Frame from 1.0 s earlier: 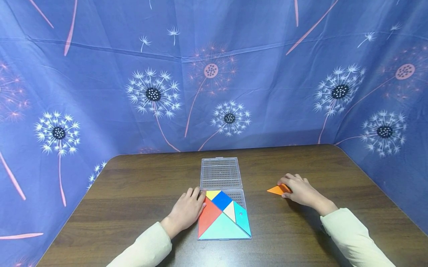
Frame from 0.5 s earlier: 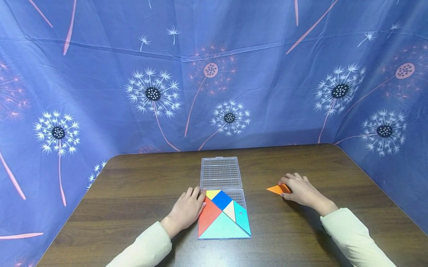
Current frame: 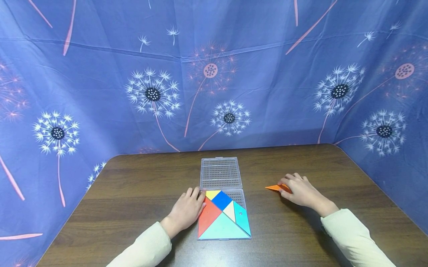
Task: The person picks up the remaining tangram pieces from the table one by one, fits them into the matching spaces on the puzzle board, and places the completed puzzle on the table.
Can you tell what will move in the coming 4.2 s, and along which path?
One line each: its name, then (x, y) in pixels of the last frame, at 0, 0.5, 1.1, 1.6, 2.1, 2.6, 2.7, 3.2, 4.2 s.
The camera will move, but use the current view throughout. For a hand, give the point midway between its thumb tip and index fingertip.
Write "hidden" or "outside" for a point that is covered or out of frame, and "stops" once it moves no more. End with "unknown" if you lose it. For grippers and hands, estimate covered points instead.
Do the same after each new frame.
orange triangular tangram piece: (278, 188) (277, 187) (278, 188) (278, 188) (278, 187) (277, 186) (277, 184) (272, 183) (252, 186)
right hand: (285, 190) (284, 190) (286, 191) (288, 191) (289, 190) (289, 187) (289, 186) (284, 185) (263, 188)

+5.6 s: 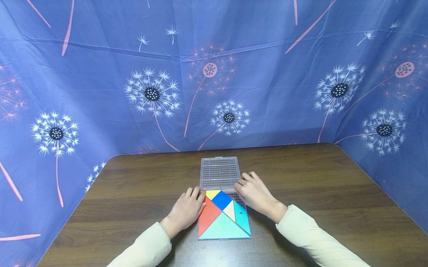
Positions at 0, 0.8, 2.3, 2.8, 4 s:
right hand: (241, 191) (239, 192) (239, 201) (241, 202) unknown

